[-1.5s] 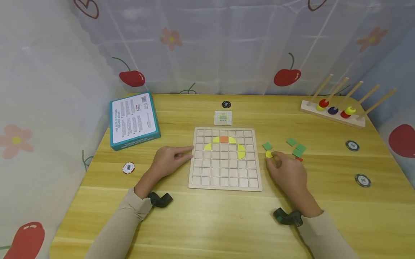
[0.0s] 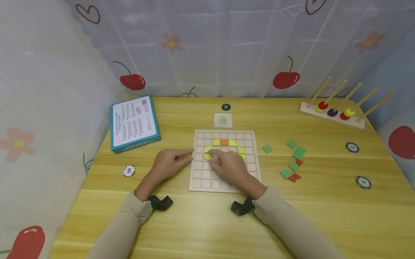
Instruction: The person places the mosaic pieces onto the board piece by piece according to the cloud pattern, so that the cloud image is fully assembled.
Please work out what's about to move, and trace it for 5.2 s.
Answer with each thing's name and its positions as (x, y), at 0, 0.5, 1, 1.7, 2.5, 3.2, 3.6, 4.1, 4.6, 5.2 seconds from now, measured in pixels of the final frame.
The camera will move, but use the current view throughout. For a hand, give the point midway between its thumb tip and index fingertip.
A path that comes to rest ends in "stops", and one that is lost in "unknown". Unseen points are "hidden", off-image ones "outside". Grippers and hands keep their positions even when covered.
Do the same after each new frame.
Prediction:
green square tile: (285, 173) (285, 173) (285, 173) (286, 173) (280, 169) (225, 154) (216, 149) stops
right hand: (211, 156) (212, 157) (244, 169) (285, 174) (280, 170) (226, 154) (218, 148) (219, 149) (234, 154) (293, 167)

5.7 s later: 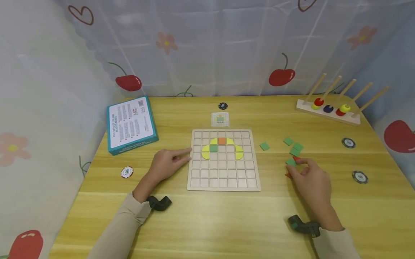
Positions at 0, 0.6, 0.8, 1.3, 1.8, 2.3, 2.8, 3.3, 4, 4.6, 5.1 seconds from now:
green square tile: (291, 163) (296, 162) (297, 161) (289, 160) (245, 157) (222, 148) stops
green square tile: (265, 146) (265, 146) (265, 146) (265, 146) (265, 146) (265, 146) (265, 146) (265, 146) (265, 146) (258, 145) (234, 147)
red triangle tile: (296, 158) (303, 155) stops
right hand: (293, 164) (299, 163) (301, 163) (291, 162) (247, 158) (226, 149) (226, 150) (242, 151) (270, 148) (262, 146) (239, 149)

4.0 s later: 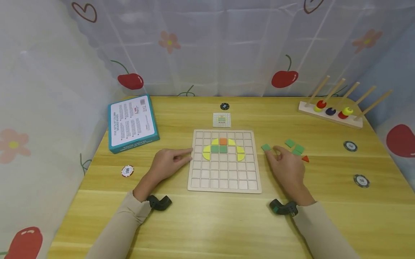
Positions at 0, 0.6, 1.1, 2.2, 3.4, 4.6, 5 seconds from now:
green square tile: (266, 147) (259, 146) (235, 148) (232, 149) stops
green square tile: (297, 153) (297, 153) (297, 153) (297, 153) (296, 153) (246, 161) (233, 157)
right hand: (271, 150) (264, 148) (240, 149) (241, 146) (299, 155) (250, 164) (235, 159)

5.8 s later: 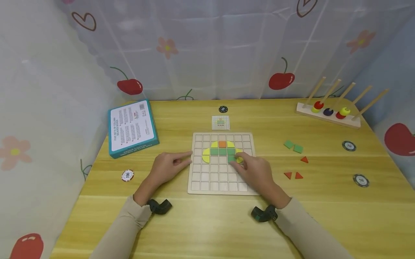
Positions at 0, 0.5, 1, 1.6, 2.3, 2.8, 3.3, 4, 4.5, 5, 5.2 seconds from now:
green square tile: (298, 148) (298, 148) (298, 149) (297, 149) (270, 150) (228, 159) (222, 158) stops
right hand: (235, 160) (251, 153) (299, 148) (300, 149) (274, 151) (231, 160) (226, 160) (240, 152) (293, 140) (292, 145) (291, 145)

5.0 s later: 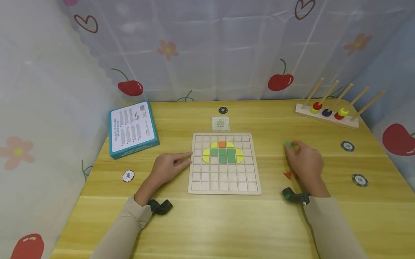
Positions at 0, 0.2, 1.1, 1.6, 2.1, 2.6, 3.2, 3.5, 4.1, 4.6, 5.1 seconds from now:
green square tile: (288, 145) (288, 145) (224, 159) (215, 158) stops
red triangle tile: (287, 175) (287, 175) (287, 175) (287, 175) (287, 175) (287, 175) (287, 175) (287, 175) (287, 175) (279, 184) (274, 178)
right hand: (291, 145) (291, 145) (227, 160) (216, 159) (235, 161) (234, 173) (228, 169) (266, 170) (288, 174) (283, 181) (272, 179)

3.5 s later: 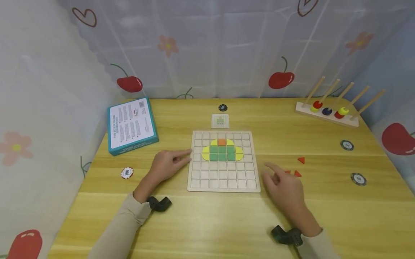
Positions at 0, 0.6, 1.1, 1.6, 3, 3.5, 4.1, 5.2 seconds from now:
red triangle tile: (288, 172) (287, 173) (279, 182) (273, 177) (213, 163) (214, 167) stops
right hand: (266, 168) (288, 173) (282, 179) (272, 177) (212, 163) (214, 166) (251, 161) (296, 172)

